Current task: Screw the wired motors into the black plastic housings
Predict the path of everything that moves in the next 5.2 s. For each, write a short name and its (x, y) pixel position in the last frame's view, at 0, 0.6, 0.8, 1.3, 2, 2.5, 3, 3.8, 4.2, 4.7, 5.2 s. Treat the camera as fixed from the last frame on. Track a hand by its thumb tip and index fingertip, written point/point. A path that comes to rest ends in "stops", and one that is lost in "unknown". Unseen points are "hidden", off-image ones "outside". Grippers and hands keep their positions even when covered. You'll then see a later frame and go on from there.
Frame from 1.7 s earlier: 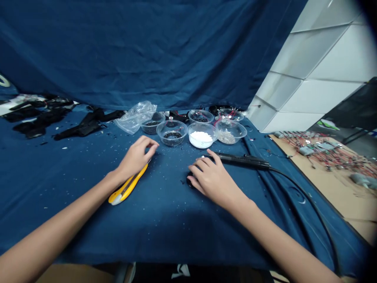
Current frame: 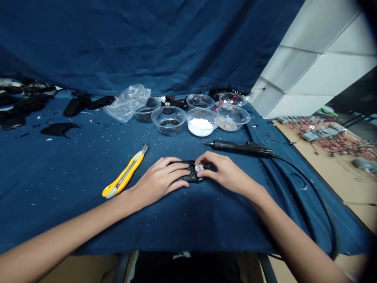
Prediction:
black plastic housing: (190, 172) (189, 171) (189, 172) (188, 178) (202, 175) stops
wired motor in round black mount: (199, 169) (199, 169) (199, 170) (197, 169) (184, 169) (185, 170) (184, 172) (183, 171) (183, 171) (183, 171) hidden
black corded electric screwdriver: (242, 148) (242, 148) (242, 148) (242, 148) (239, 148) (240, 147) (252, 145) (285, 142) (281, 144) (265, 150) (247, 152)
left hand: (187, 185)/(190, 173) (189, 184)/(191, 172) (188, 184)/(191, 172) (198, 173)/(203, 172) (192, 174)/(179, 166) (193, 189)/(190, 164) (168, 181)/(168, 178) (155, 109)/(150, 112) (153, 101)/(149, 104) (179, 115)/(181, 112) (211, 163)/(212, 161)
right hand: (198, 173)/(197, 167) (196, 178)/(195, 164) (194, 186)/(190, 162) (193, 183)/(196, 160) (244, 144)/(234, 156) (239, 142)/(235, 153) (253, 138)/(252, 142) (284, 135)/(279, 137) (283, 136)/(279, 138) (275, 140)/(269, 142) (256, 141)/(253, 146)

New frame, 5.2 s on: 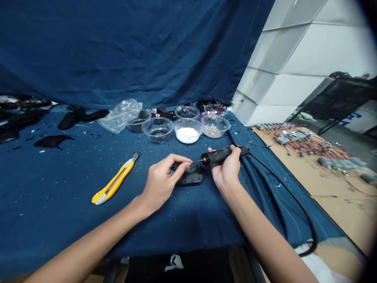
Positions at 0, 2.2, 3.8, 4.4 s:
black corded electric screwdriver: (224, 155) (187, 115) hidden (204, 124)
left hand: (188, 164)/(190, 163) (188, 186)/(185, 164) (189, 186)/(185, 165) (186, 191)/(181, 170)
right hand: (231, 146)/(229, 150) (173, 142)/(183, 127) unknown

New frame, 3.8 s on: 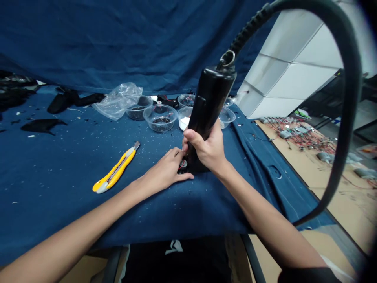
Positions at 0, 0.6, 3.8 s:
black corded electric screwdriver: hidden (216, 111) (220, 140)
left hand: (195, 176)/(191, 155) (191, 181)/(186, 160) (66, 139)/(65, 132)

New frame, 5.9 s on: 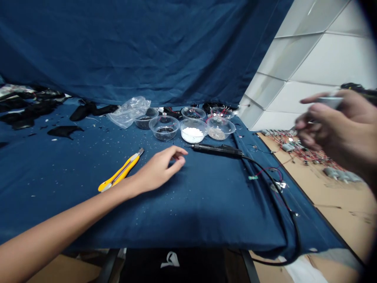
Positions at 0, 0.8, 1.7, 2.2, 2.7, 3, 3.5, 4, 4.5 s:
silver motor with red and black wires: hidden (203, 173) (205, 178) (183, 159) (169, 146) (166, 160) (160, 160) stops
silver motor with red and black wires: hidden hidden hidden (268, 145) (218, 137) (230, 138) (219, 147) (217, 149) (215, 151)
left hand: (184, 160)/(186, 153) (205, 180)/(207, 169) (210, 184)/(207, 177) (187, 163)/(185, 159) (174, 149)/(171, 149) (168, 160)/(166, 159) (194, 163)/(193, 155) (195, 159)/(193, 161) (194, 159)/(194, 161)

